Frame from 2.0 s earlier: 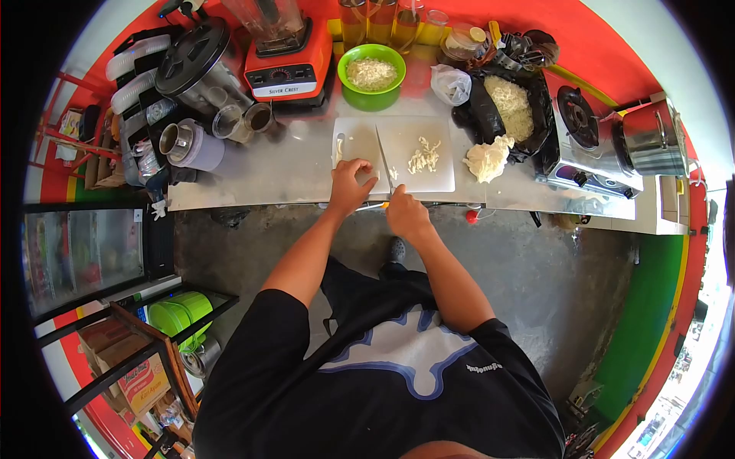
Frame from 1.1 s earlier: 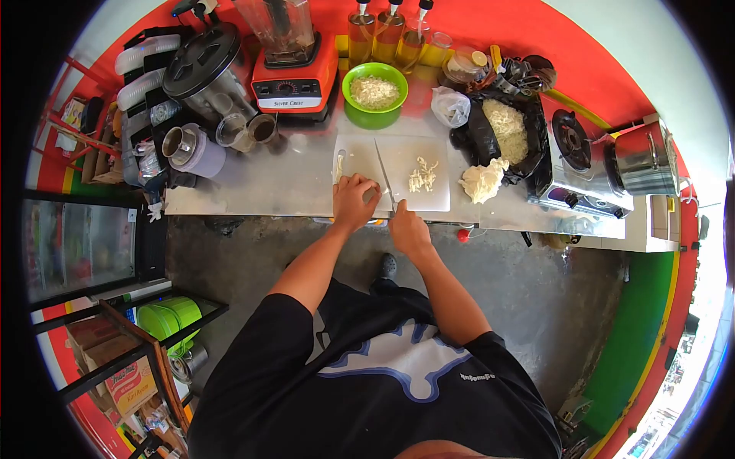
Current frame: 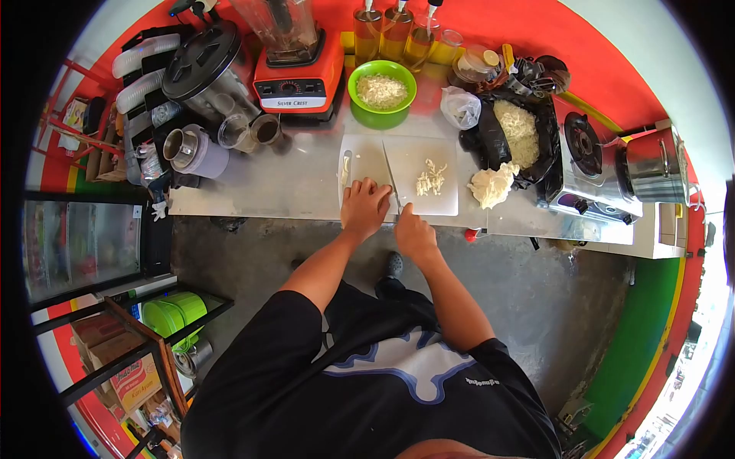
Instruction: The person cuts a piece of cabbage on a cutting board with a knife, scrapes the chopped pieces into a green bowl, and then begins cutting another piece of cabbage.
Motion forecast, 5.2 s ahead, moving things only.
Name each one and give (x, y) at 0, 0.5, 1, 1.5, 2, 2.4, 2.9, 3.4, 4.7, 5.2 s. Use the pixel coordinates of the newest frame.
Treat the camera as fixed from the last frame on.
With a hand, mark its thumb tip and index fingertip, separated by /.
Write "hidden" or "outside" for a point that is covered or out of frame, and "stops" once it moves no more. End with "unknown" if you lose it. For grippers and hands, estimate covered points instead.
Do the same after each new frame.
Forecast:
kitchen knife: (392, 179) (392, 183) (388, 175) (389, 179) (382, 190) (418, 186) (432, 186) (433, 184) (409, 181) (407, 181)
thin cabbage strip: (346, 171) (346, 171) (346, 171) (346, 171) (346, 171) (346, 171) (357, 168) (399, 190) stops
left hand: (385, 196)/(387, 191) (387, 195)/(388, 190) (387, 194)/(387, 188) (386, 193)/(386, 187) (360, 188)/(360, 185) (344, 182)/(335, 170) (358, 178)/(353, 178) (382, 196)/(395, 188) (390, 201)/(404, 189) (393, 196)/(399, 185)
right hand: (399, 222)/(410, 214) (402, 221)/(407, 213) (399, 216)/(404, 209) (394, 213)/(401, 207) (397, 227)/(405, 217) (428, 224)/(437, 212) (440, 220)/(445, 214) (438, 220)/(447, 215) (415, 223)/(420, 216) (411, 223)/(419, 214)

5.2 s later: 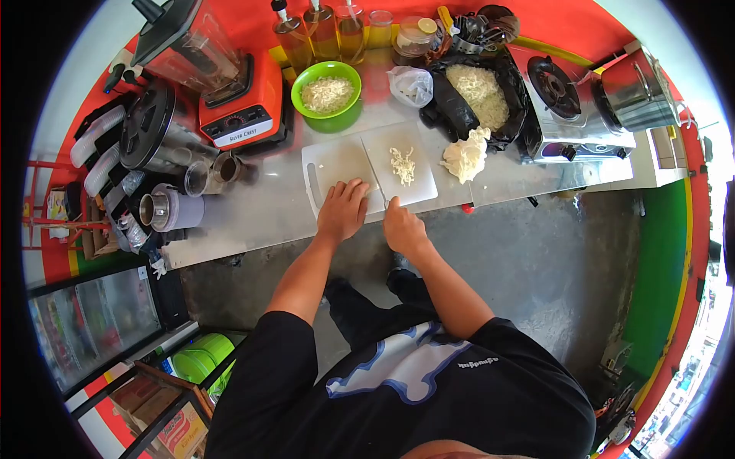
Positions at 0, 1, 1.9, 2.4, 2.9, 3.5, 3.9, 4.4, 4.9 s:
kitchen knife: (376, 177) (372, 178) (369, 175) (364, 172) (362, 180) (358, 181) (358, 182) (366, 177) (360, 182)
left hand: (364, 197)/(366, 184) (360, 192)/(357, 189) stops
right hand: (391, 218)/(397, 207) (382, 216)/(389, 208) (383, 210)/(390, 202) (385, 211)/(388, 200) (384, 214)/(387, 204) (382, 218)/(384, 210) (380, 219)/(386, 210) (383, 217)/(391, 208) (375, 223)/(384, 213)

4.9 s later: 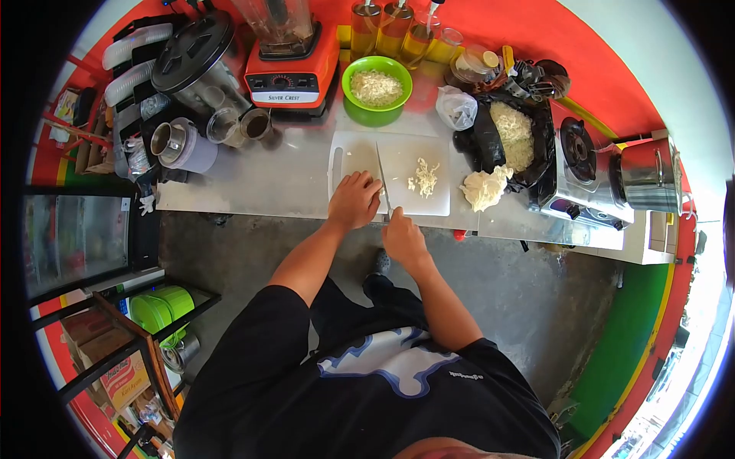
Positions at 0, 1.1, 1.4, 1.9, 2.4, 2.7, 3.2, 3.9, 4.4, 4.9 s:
kitchen knife: (384, 181) (379, 179) (379, 177) (377, 178) (375, 175) (375, 182) (373, 179) stops

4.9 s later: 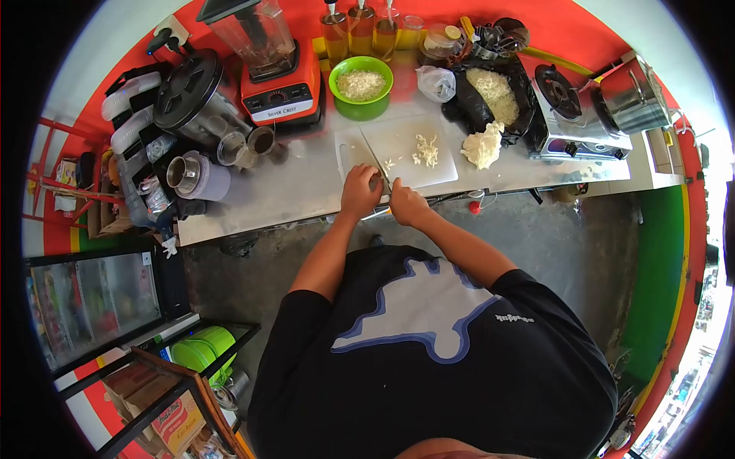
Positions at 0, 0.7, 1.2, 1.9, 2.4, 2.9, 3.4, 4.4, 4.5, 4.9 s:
kitchen knife: (377, 161) (377, 162) (378, 166) (374, 162) (377, 157) (399, 155) (383, 158) (415, 164) (390, 177) (414, 166)
left hand: (380, 177)/(378, 172) (379, 177)/(376, 176) (380, 177)/(375, 178) (380, 177)/(377, 175) (367, 187)/(366, 178) (337, 175)/(336, 161) (341, 179)/(335, 166) (347, 164)/(333, 169) stops
right hand: (394, 196)/(400, 187) (394, 198)/(401, 189) (396, 202)/(401, 193) (397, 195)/(399, 185) (396, 188)/(399, 181) (409, 190)/(415, 182) (395, 192)/(401, 183) (427, 193)/(434, 186) (412, 206)/(417, 198) (425, 196)/(430, 190)

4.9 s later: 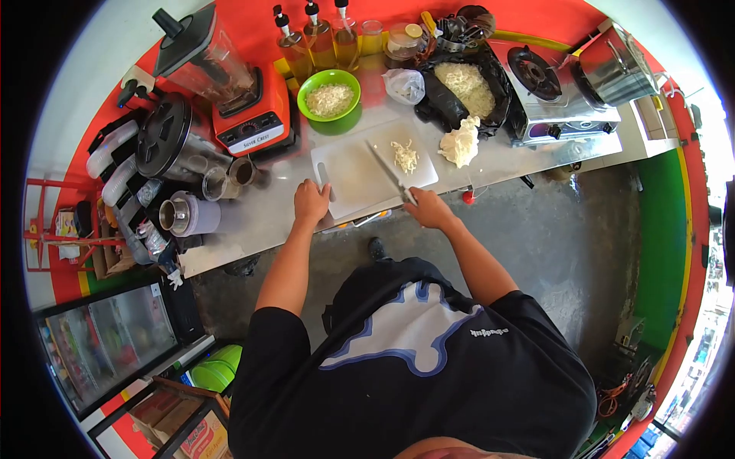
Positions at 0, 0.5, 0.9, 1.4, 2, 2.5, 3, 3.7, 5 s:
kitchen knife: (392, 174) (423, 161) (469, 139) (419, 59) (379, 44) (363, 33) (381, 50) (361, 63) (367, 71)
white cutting board: (373, 169) (373, 170) (374, 171) (339, 151) (329, 145) (334, 142) (340, 136) (362, 132) (312, 142)
pile of chopped cabbage: (404, 156) (404, 158) (406, 158) (362, 118) (328, 114) (328, 97) stops
left hand: (329, 182)/(315, 186) (326, 176)/(324, 184) (326, 172)/(336, 184) (301, 190)/(308, 185) (314, 191)/(313, 184) (320, 176)/(322, 171) (320, 170)/(325, 164) (327, 148)/(336, 150) (276, 150)/(283, 154)
right hand: (405, 203)/(411, 196) (429, 192)/(431, 192) (448, 180)/(448, 178) (410, 132)/(411, 128) (386, 98)/(385, 97) (363, 85)/(361, 85) (367, 91)/(373, 91) (351, 77)/(350, 90) (393, 91)/(395, 83)

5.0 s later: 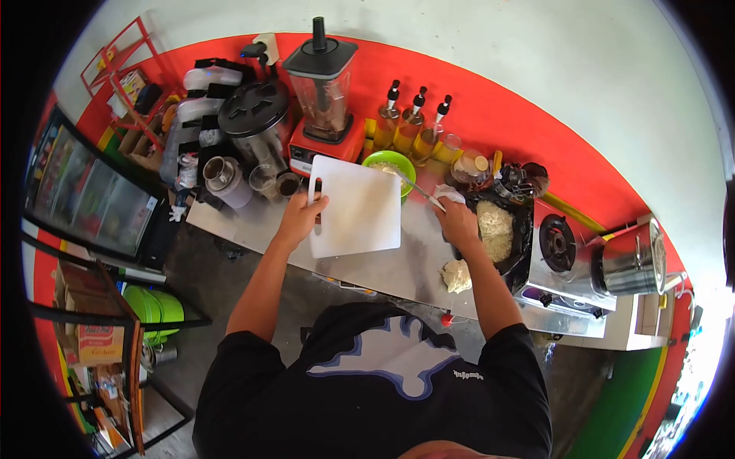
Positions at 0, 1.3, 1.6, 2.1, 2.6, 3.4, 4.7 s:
kitchen knife: (421, 192) (441, 260) (459, 277) (459, 277) (459, 277) (401, 266) (369, 261)
white cutting board: (355, 208) (380, 253) (386, 253) stops
cabbage chunk: (461, 274) (461, 274) (461, 274) (474, 269) (431, 257) (387, 255) (391, 257)
left hand: (327, 195)/(329, 201) (350, 243)/(346, 219) (402, 245)/(409, 224) (473, 276)/(475, 250) (431, 257)/(437, 239) (378, 257)/(378, 249) (378, 256)/(375, 256)
right hand: (435, 206)/(440, 200) (415, 281)/(427, 276) (431, 283)/(440, 277) (486, 321)/(487, 323) (443, 299)/(445, 300) (407, 282)/(417, 281) (382, 281)/(386, 283)

